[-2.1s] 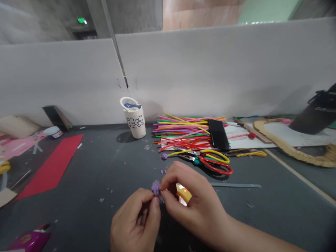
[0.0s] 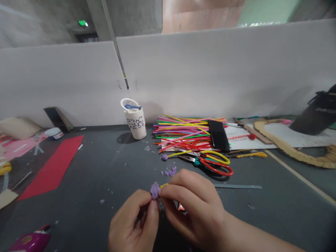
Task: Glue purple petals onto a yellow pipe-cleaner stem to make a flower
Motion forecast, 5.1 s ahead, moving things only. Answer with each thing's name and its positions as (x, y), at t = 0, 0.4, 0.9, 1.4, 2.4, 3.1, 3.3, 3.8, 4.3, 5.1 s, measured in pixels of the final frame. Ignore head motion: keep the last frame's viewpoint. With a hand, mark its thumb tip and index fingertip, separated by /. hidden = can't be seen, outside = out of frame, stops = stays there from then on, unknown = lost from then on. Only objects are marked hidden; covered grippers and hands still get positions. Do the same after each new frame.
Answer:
purple flower on yellow pipe-cleaner stem: (155, 191) (155, 191) (155, 191) (155, 190) (155, 189) (153, 180) (154, 183) (148, 191) (147, 185) (133, 193)
yellow hot glue gun: (182, 206) (182, 206) (182, 206) (182, 206) (182, 206) (185, 194) (181, 192) (195, 191) (217, 210) (208, 212)
left hand: (152, 199)/(163, 203) (153, 199)/(165, 203) (153, 199)/(164, 203) (153, 198)/(164, 203) (157, 192)/(161, 193) (156, 183)/(159, 185) (156, 186)/(158, 188) (144, 190)/(150, 194) (152, 189)/(151, 192) (152, 189)/(149, 191)
right hand: (165, 196)/(159, 199) (166, 194)/(158, 199) (166, 195)/(158, 199) (166, 195)/(158, 199) (175, 189)/(168, 196) (182, 199)/(196, 206) (182, 199)/(190, 204) (196, 211)/(192, 209) (195, 225)/(200, 229) (197, 209)/(194, 208)

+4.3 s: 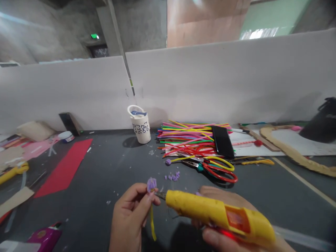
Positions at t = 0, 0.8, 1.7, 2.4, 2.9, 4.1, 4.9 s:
purple flower on yellow pipe-cleaner stem: (152, 187) (139, 194) (139, 202) (136, 201) (138, 197) (135, 208) (147, 205)
yellow hot glue gun: (218, 214) (210, 217) (186, 234) (187, 244) (187, 247) (193, 233) (196, 219)
left hand: (156, 190)/(155, 194) (156, 191)/(153, 193) (150, 194)/(156, 202) (153, 201)/(160, 204) (154, 193)/(153, 207) (145, 191)/(151, 198) (164, 199)/(168, 210)
right hand: (196, 225)/(201, 230) (199, 212)/(197, 212) (192, 220)/(189, 228) (190, 225)/(197, 238) (189, 226)/(197, 239) (196, 235)/(195, 227) (197, 219)/(193, 210)

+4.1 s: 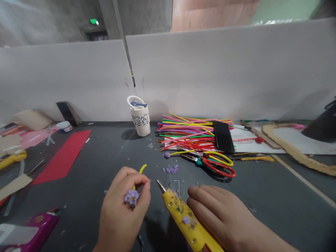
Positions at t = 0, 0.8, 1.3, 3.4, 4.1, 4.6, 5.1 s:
purple flower on yellow pipe-cleaner stem: (132, 197) (144, 195) (154, 194) hidden (135, 192) (134, 190) (132, 189)
yellow hot glue gun: (189, 223) (194, 210) (193, 199) hidden (174, 186) (172, 183) (168, 177)
left hand: (143, 181)/(148, 188) (162, 190)/(165, 200) (178, 199)/(177, 192) unknown
right hand: (192, 225)/(191, 218) (194, 210)/(190, 202) (189, 206)/(188, 201) (207, 192)/(196, 197) (199, 161)/(205, 168) (193, 189)/(192, 185) (186, 195)/(184, 167)

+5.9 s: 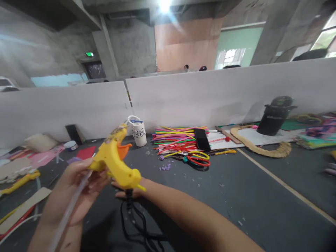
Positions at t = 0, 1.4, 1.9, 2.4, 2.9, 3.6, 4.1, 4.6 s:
purple flower on yellow pipe-cleaner stem: (75, 161) (109, 165) (107, 171) (108, 172) (118, 171) (126, 170) hidden hidden
yellow hot glue gun: (112, 160) (139, 167) (137, 170) (139, 172) (146, 171) (152, 172) hidden hidden
left hand: (99, 165)/(97, 166) (128, 171)/(126, 173) (128, 177)/(128, 178) (133, 179)/(131, 178) (138, 173)/(138, 177) (146, 172)/(143, 181) unknown
right hand: (117, 195)/(114, 188) (172, 195)/(176, 178) (164, 193)/(167, 177) (158, 192)/(161, 178) unknown

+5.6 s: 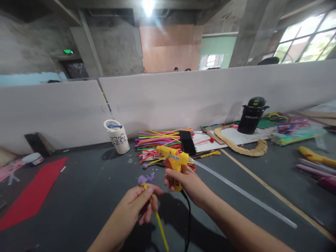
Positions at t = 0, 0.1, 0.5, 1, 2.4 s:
purple flower on yellow pipe-cleaner stem: (143, 182) (144, 182) (149, 192) (155, 183) (158, 179)
yellow hot glue gun: (176, 160) (169, 156) (166, 166) (169, 162) (171, 160)
left hand: (156, 186)/(160, 196) (155, 187)/(160, 202) (156, 196)/(150, 221) (149, 201)/(151, 199) (148, 188)/(141, 210)
right hand: (164, 172)/(163, 173) (158, 173)/(158, 173) (154, 191)/(152, 181) (155, 184)/(156, 181) (157, 177)/(159, 170)

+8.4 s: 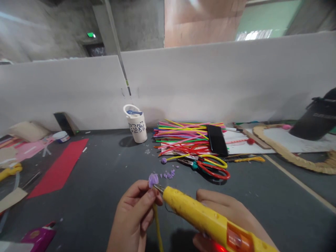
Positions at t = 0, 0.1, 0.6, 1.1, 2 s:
purple flower on yellow pipe-cleaner stem: (153, 182) (153, 182) (152, 181) (147, 177) (145, 173)
yellow hot glue gun: (211, 223) (211, 223) (210, 222) (210, 199) (162, 221)
left hand: (159, 188)/(158, 190) (159, 187)/(158, 190) (158, 187)/(158, 191) (151, 180)/(151, 184) (150, 177)/(151, 183)
right hand: (192, 227)/(214, 245) (193, 227)/(215, 242) (191, 229)/(212, 240) (192, 207)/(197, 208) (164, 178)/(162, 178)

